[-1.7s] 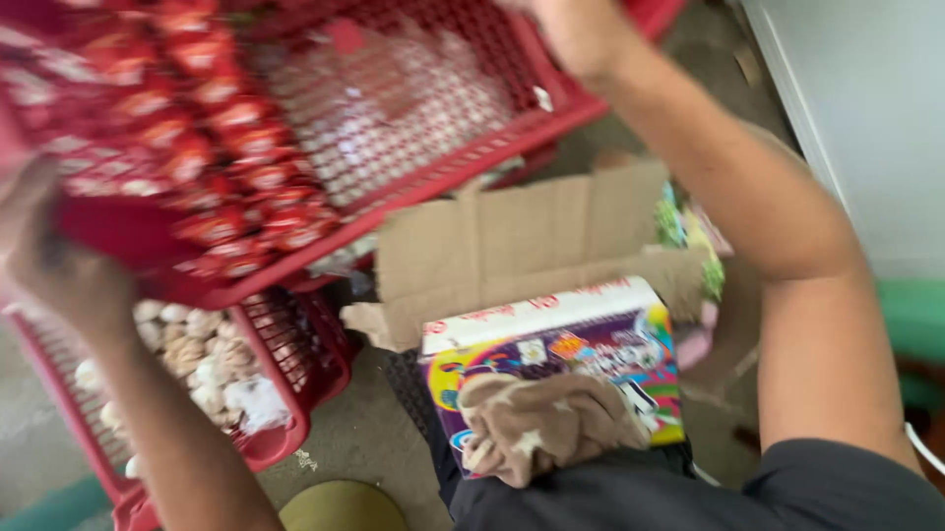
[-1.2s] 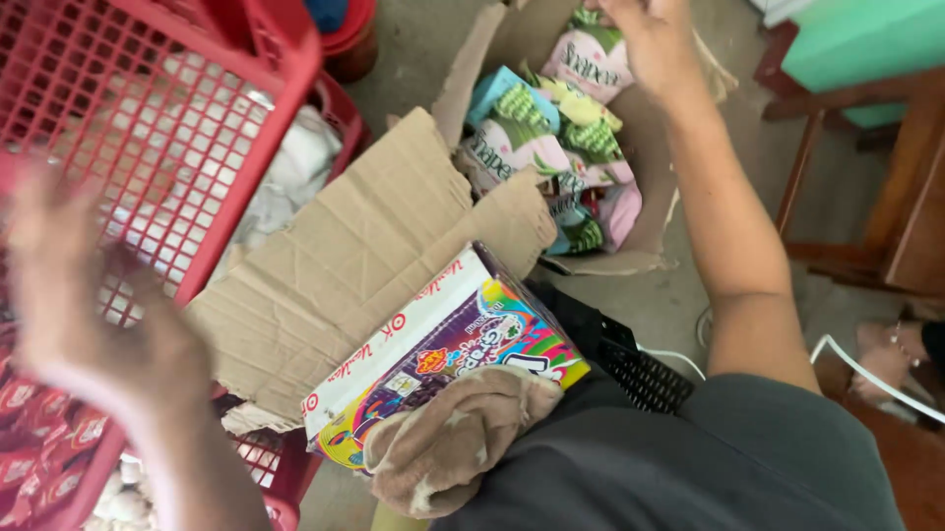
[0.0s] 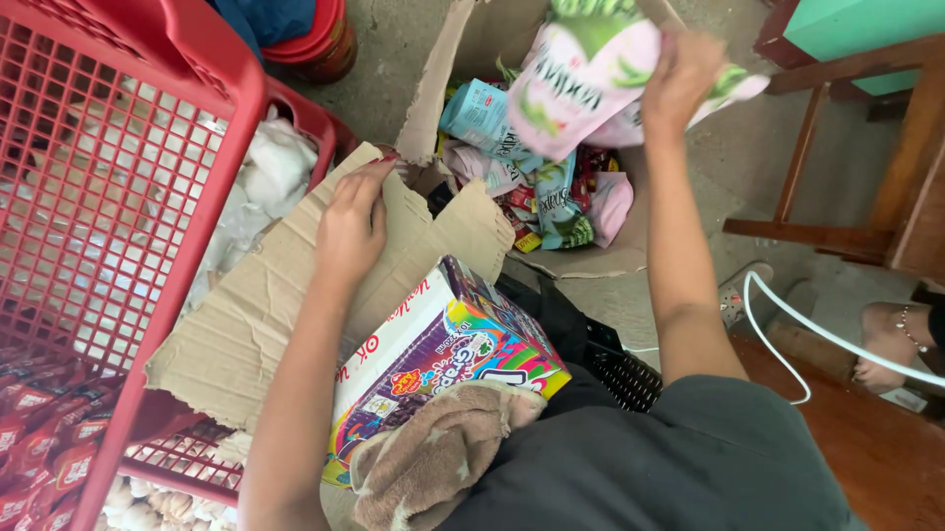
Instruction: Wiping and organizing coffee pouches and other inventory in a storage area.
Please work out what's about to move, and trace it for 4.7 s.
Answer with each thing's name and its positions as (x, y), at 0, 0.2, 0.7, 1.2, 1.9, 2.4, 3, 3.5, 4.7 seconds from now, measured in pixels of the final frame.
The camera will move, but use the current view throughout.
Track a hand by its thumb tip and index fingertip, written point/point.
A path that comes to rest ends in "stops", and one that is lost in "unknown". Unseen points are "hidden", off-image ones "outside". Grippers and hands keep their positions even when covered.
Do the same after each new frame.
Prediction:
red Great Taste coffee pouch: hidden hidden hidden hidden hidden hidden hidden (549, 186) (607, 73)
pink Snapea pouch bunch: (598, 81) (614, 51) (597, 95) stops
colorful grape drink carton with cardboard flap: (436, 361) (438, 359) (433, 367) (447, 391) (438, 398) (442, 394) (445, 382) (437, 380) (429, 333)
left hand: (376, 201)/(387, 165) (376, 204)/(389, 164) (368, 203)/(377, 168) (402, 212)/(408, 174) (390, 221)/(392, 175) (391, 221)/(394, 175) (395, 215)/(396, 181) (380, 211)/(386, 178) (343, 368)/(341, 332)
right hand: (662, 42)/(672, 36) (604, 80)/(608, 70) (476, 242)/(466, 227) (445, 248)/(432, 237) (505, 271)/(489, 261) (548, 274)/(532, 264) (495, 203)/(484, 197) (543, 174)/(537, 165) outside/(671, 23)

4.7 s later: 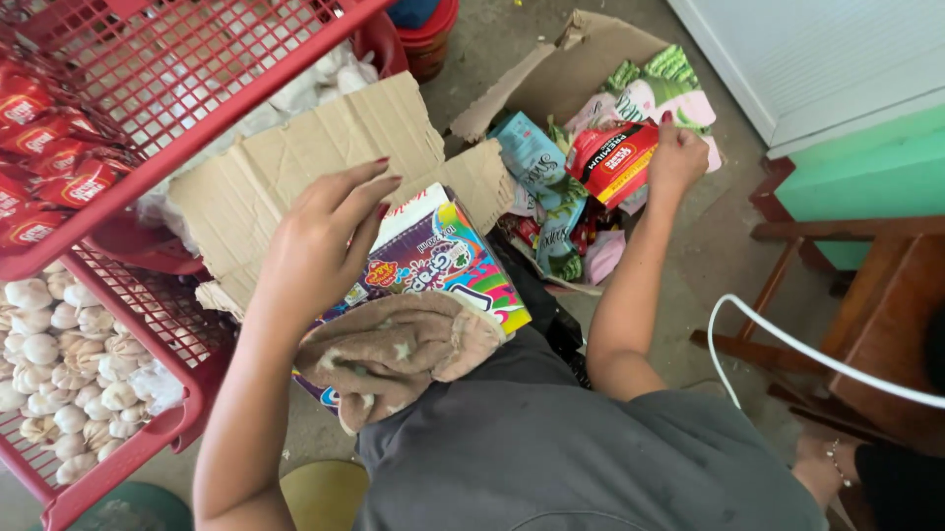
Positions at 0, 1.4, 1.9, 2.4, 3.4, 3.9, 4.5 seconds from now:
red Great Taste coffee pouch: (616, 159) hidden hidden (579, 64) (169, 427) (166, 388) (282, 316)
brown star-patterned cloth: (396, 354) (396, 354) (396, 354) (396, 354) (398, 333) (437, 264) (378, 315)
left hand: (381, 213)/(393, 184) (338, 228)/(346, 186) (321, 241)/(325, 203) (363, 287)/(337, 231) (81, 471)/(94, 395) (108, 476)/(96, 420) (281, 380)/(278, 323)
right hand: (668, 120)/(668, 140) (513, 223)/(520, 225) (520, 221)/(524, 222) (605, 91)/(609, 85) (348, 439)/(292, 390) (422, 297)/(430, 253) (293, 427)/(262, 372)

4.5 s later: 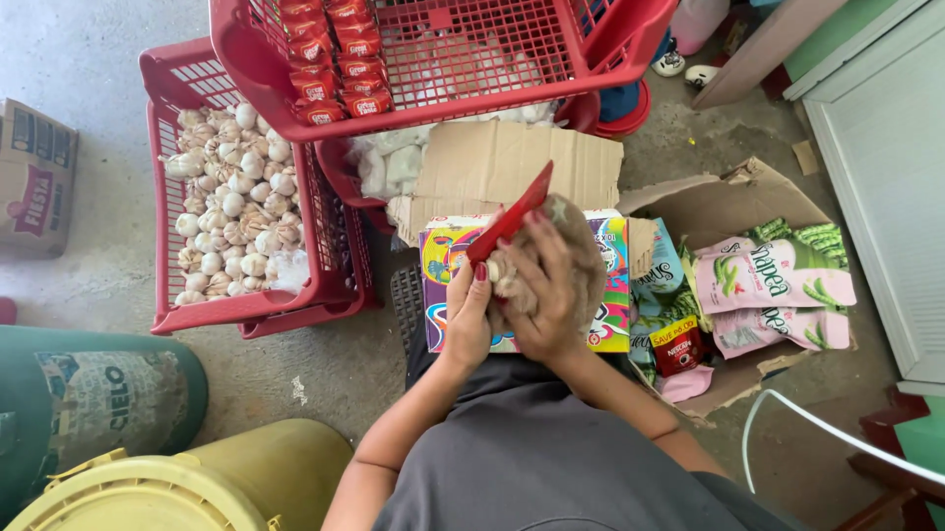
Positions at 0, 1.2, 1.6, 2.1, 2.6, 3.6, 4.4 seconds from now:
red Great Taste coffee pouch: (508, 226) (505, 233) (504, 229) (500, 225) (496, 233) (487, 239) (497, 228)
left hand: (484, 269)/(496, 232) (440, 266)/(496, 212) (435, 284)/(491, 211) (471, 278)/(490, 218) (480, 287)/(493, 241) (475, 279)/(487, 202) (474, 220)/(495, 190)
right hand: (500, 292)/(507, 240) (484, 275)/(493, 252) (472, 292)/(476, 270) (484, 276)/(488, 252) (497, 267)/(502, 236) (486, 288)/(496, 256) (514, 254)/(517, 228)

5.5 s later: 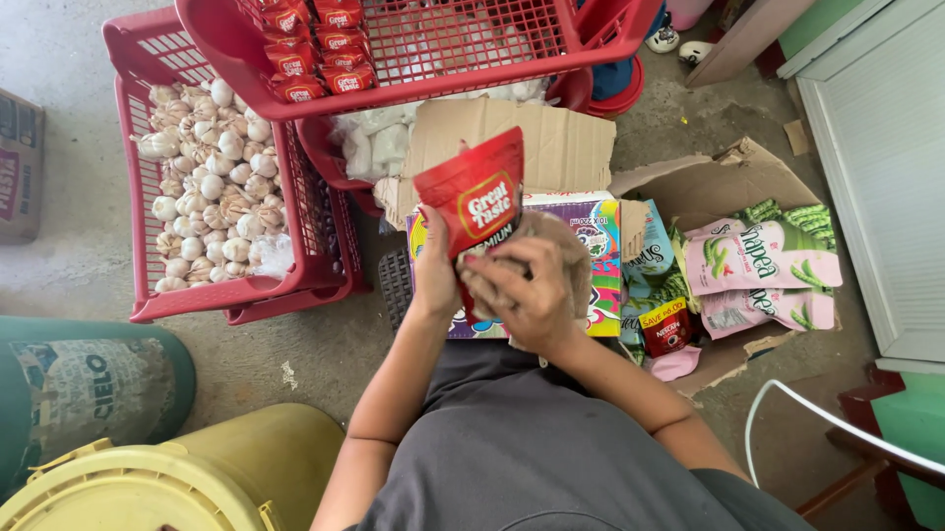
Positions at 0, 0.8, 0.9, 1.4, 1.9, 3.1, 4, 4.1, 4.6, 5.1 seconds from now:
red Great Taste coffee pouch: (478, 214) (443, 218) (437, 216) (447, 199) (438, 177) (465, 174) (443, 213) (446, 217) (502, 230) (501, 224)
brown star-patterned cloth: (543, 268) (564, 301) (566, 301) (549, 295) (522, 305) (536, 304) (566, 284) (563, 288) (525, 289) (546, 278)
left hand: (423, 207)/(467, 185) (360, 196)/(396, 148) (355, 192)/(393, 144) (416, 230)/(444, 200) (485, 239)/(500, 228) (438, 226)/(471, 211) (416, 227)/(375, 187) (427, 225)/(381, 181) (495, 231)/(476, 197) (492, 260)/(472, 180)
right hand: (473, 280)/(472, 260) (555, 238)/(545, 210) (563, 239)/(551, 208) (547, 233)/(530, 225) (504, 276)/(504, 247) (493, 270)/(489, 244) (595, 220)/(594, 202) (589, 224)/(588, 206) (484, 297)/(493, 266) (502, 282)/(508, 246)

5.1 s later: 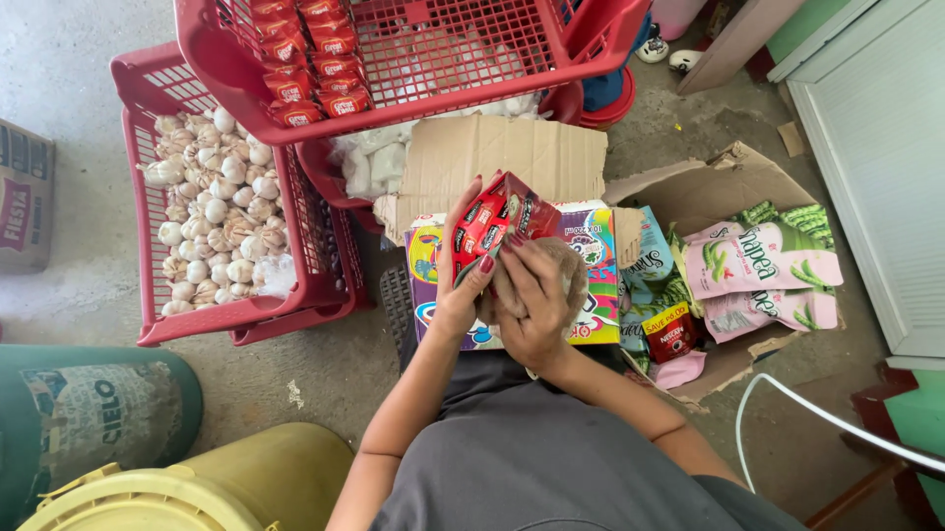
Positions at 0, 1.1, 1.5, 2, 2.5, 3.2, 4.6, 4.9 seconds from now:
red Great Taste coffee pouch: (499, 229) (518, 265) (500, 262) (491, 247) (477, 225) (485, 209) (508, 201) (513, 226)
brown star-patterned cloth: (543, 280) (540, 281) (543, 272) (575, 326) (573, 299) (558, 259) (565, 279) (549, 322)
left hand: (490, 262)/(471, 187) (509, 288)/(523, 201) (478, 266)/(507, 186) (412, 179)/(485, 158) (442, 204)/(510, 173) (475, 244)/(496, 217) (503, 241)/(473, 176) (490, 236)/(447, 175)
right hand: (502, 285)/(506, 250) (535, 246)/(541, 201) (509, 260)/(514, 222) (535, 277)/(539, 244) (562, 230)/(593, 186) (485, 279)/(485, 236) (506, 283)/(520, 225) (554, 243)/(546, 216)

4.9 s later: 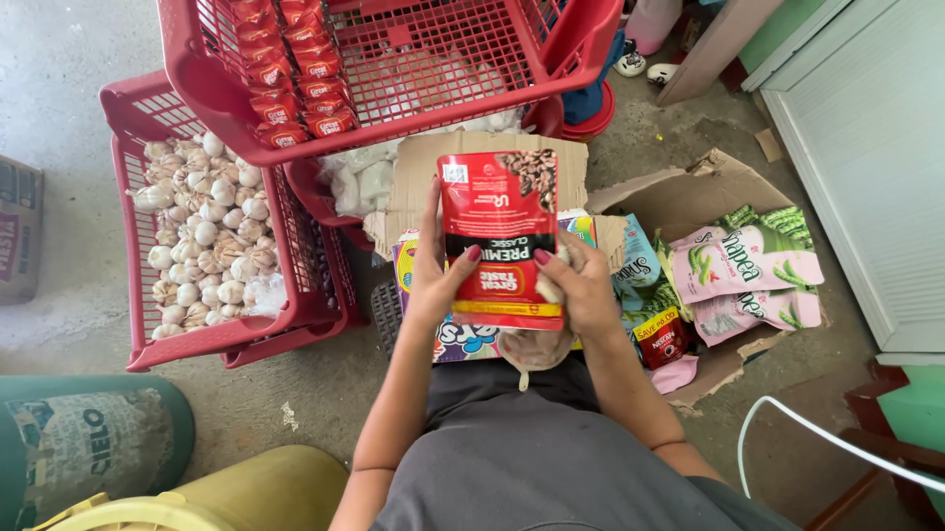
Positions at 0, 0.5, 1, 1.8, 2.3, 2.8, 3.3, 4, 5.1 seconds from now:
red Great Taste coffee pouch: (499, 239) (457, 226) (486, 222) (494, 219) (477, 222) (484, 249) (478, 249) (488, 283) (476, 275)
brown star-patterned cloth: (539, 332) (567, 261) (561, 266) (560, 257) (552, 268) (546, 241) (548, 252) (563, 251) (553, 264)
left hand: (477, 249)/(433, 192) (446, 245)/(449, 223) (456, 256)/(489, 233) (460, 253)/(490, 235) (411, 243)/(454, 215) (489, 274)/(478, 234) (482, 280)/(459, 213) (464, 295)/(486, 241) (438, 273)/(472, 215)
right hand: (540, 254)/(531, 228) (586, 233)/(597, 210) (486, 260)/(494, 205) (491, 247)/(482, 223) (474, 306)/(460, 291) (515, 220)/(530, 188) (490, 291)/(499, 263) (523, 243)/(524, 218) (505, 254)/(497, 224)

